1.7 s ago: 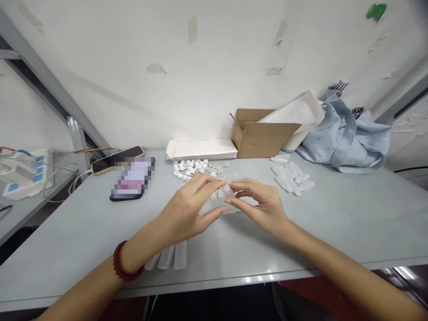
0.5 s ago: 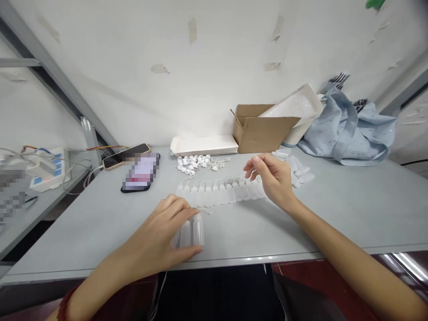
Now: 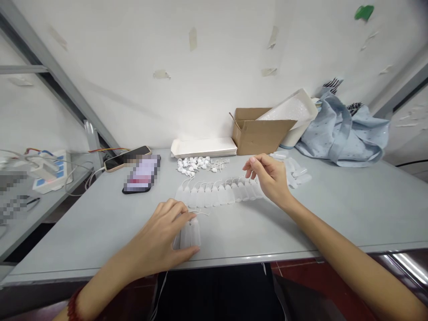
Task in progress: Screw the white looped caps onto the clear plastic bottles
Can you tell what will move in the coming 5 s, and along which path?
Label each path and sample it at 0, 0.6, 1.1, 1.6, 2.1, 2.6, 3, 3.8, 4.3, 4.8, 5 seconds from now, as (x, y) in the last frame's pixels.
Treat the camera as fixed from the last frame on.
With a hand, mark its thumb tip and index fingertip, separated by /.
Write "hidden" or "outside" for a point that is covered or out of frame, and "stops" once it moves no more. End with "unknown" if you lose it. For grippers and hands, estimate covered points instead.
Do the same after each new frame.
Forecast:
clear plastic bottle: hidden hidden hidden hidden (283, 172) (269, 157) (232, 176) (229, 184) (228, 188) (227, 189) (231, 192)
white looped cap: hidden hidden hidden hidden (191, 164) (209, 175) (220, 178) (220, 184) stops
left hand: (194, 245)/(197, 222) (193, 246)/(197, 220) (203, 172)/(206, 171) (212, 165)/(214, 169) (194, 163)/(195, 164) (209, 176)/(211, 179) (216, 180)/(218, 183) (222, 187)/(219, 187) (224, 189)/(226, 189) (220, 190)/(229, 187) (220, 190)/(229, 188)
right hand: (251, 159)/(246, 169) (251, 158)/(246, 170) (266, 149)/(266, 156) (274, 158)/(270, 159) (284, 174)/(288, 174) (260, 163)/(260, 158) (236, 177)/(236, 172) (232, 186)/(230, 182) (232, 191)/(230, 185) (229, 190)/(228, 186) (229, 190)/(226, 186)

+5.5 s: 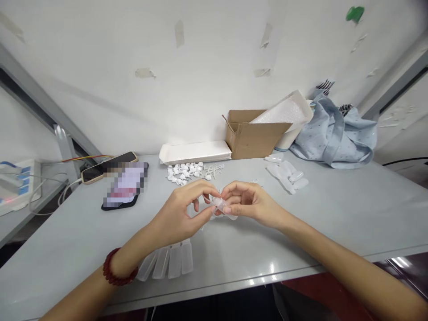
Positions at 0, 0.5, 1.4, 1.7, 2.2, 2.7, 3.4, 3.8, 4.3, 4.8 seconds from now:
clear plastic bottle: (225, 208) (226, 208) (229, 199) (226, 201) (224, 209) (219, 221) (202, 261) (198, 260) (196, 255) (195, 256)
white looped cap: (215, 201) (218, 202) (223, 189) (223, 190) (223, 196) (221, 200) (201, 242) (198, 240) stops
left hand: (213, 206)/(223, 199) (218, 203)/(222, 201) (212, 201)/(216, 188) (224, 216)/(223, 193) (223, 218)/(225, 200) (217, 240)/(225, 209) (198, 278)/(204, 247) (197, 273)/(202, 246) (195, 267)/(199, 240) (199, 232)/(200, 214)
right hand: (224, 211)/(222, 200) (225, 211)/(223, 200) (226, 195)/(231, 189) (225, 199)/(232, 192) (224, 204)/(230, 198) (240, 170)/(241, 177) (237, 171)/(240, 179) (239, 171)/(243, 180) (238, 172)/(242, 180) (249, 161)/(251, 169)

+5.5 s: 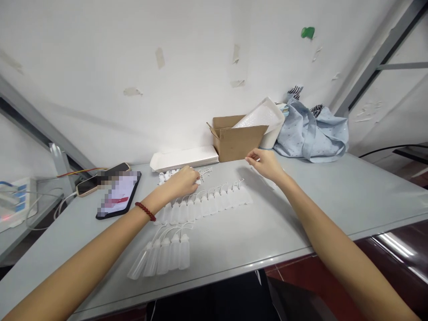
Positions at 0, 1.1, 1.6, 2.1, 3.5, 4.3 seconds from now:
clear plastic bottle: hidden hidden hidden (254, 168) (206, 192) (207, 190)
left hand: (195, 183)/(199, 184) (196, 172)/(197, 172) (195, 168)/(196, 173) (186, 164)/(189, 173) (183, 194)/(186, 200) (184, 196)/(187, 203)
right hand: (247, 158)/(247, 162) (257, 161)/(253, 163) (261, 161)/(257, 161) (254, 171)/(252, 167) (211, 194)/(215, 189) (211, 194)/(215, 189)

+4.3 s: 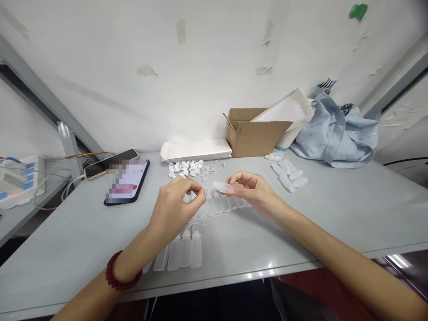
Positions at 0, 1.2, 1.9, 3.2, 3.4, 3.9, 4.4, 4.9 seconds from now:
clear plastic bottle: (224, 187) (221, 196) (222, 195) (222, 197) (222, 198) (222, 198) (220, 205) (221, 207)
white looped cap: (203, 190) (208, 196) (210, 196) (210, 197) (211, 197) (213, 191) (212, 195) (213, 197)
left hand: (198, 191)/(201, 199) (212, 199)/(213, 198) (215, 201)/(213, 200) (214, 201)/(219, 195) (215, 201)/(218, 199) (201, 176)/(220, 194) (212, 190)/(213, 207) (218, 200)/(216, 204)
right hand: (229, 192)/(232, 187) (226, 197)/(227, 192) (227, 198)/(230, 193) (225, 196)/(229, 194) (224, 199)/(227, 196) (222, 202)/(220, 197) (222, 206)/(211, 193) (222, 206)/(212, 195)

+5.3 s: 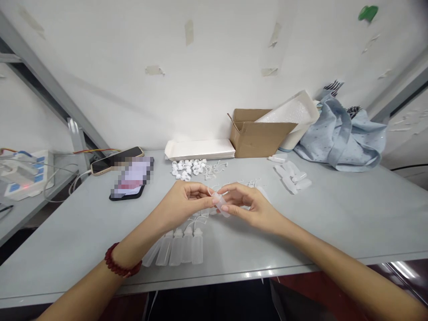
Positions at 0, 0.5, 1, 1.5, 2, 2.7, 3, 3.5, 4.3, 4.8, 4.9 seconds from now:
clear plastic bottle: (222, 205) (223, 202) (224, 201) (222, 202) (212, 245) (208, 247) stops
white looped cap: (215, 195) (218, 192) (220, 190) (218, 189) (214, 228) (208, 229) (208, 231) stops
left hand: (220, 202)/(219, 202) (215, 194)/(216, 197) (223, 216)/(224, 188) (218, 215)/(221, 191) (199, 261)/(212, 237) (197, 258)/(209, 240) (200, 257)/(207, 242) (205, 262)/(211, 236) (202, 178)/(207, 176) (204, 170)/(204, 171) (200, 172)/(199, 173)
right hand: (222, 210)/(217, 196) (223, 206)/(222, 194) (224, 200)/(225, 194) (227, 201)/(224, 196) (243, 172)/(244, 178) (242, 174)/(243, 180) (243, 174)/(243, 181) (242, 173)/(243, 179) (281, 164)/(277, 166) (282, 177)/(287, 177) (283, 180)/(285, 177)

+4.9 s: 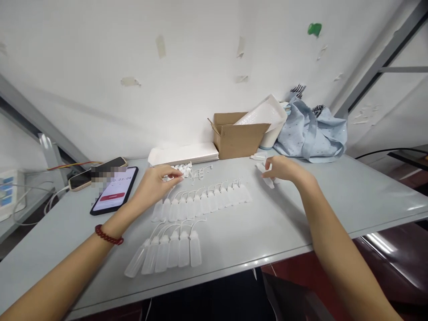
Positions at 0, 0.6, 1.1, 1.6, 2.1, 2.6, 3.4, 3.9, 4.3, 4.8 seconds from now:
clear plastic bottle: (266, 172) (248, 159) (208, 193) (205, 192) (204, 196) (204, 200) (202, 203) (202, 203) (204, 200) (205, 199)
white looped cap: (180, 177) (186, 190) (193, 195) (194, 193) (193, 194) (194, 198) (194, 198) (197, 198) (199, 192) (200, 190)
left hand: (183, 176)/(182, 178) (186, 190)/(187, 192) (193, 197)/(193, 197) (192, 196)/(197, 194) (195, 196)/(196, 194) (198, 201)/(200, 199) (199, 200)/(202, 197) (198, 200)/(201, 197) (191, 194)/(195, 196) (206, 217)/(204, 188)
right hand: (263, 176)/(266, 173) (242, 158)/(242, 156) (213, 196)/(216, 190) (211, 194)/(214, 189) (207, 201)/(211, 193) (207, 204)/(209, 195) (205, 210)/(195, 196) (205, 212)/(199, 198) (205, 204)/(202, 193) (205, 199)/(204, 191)

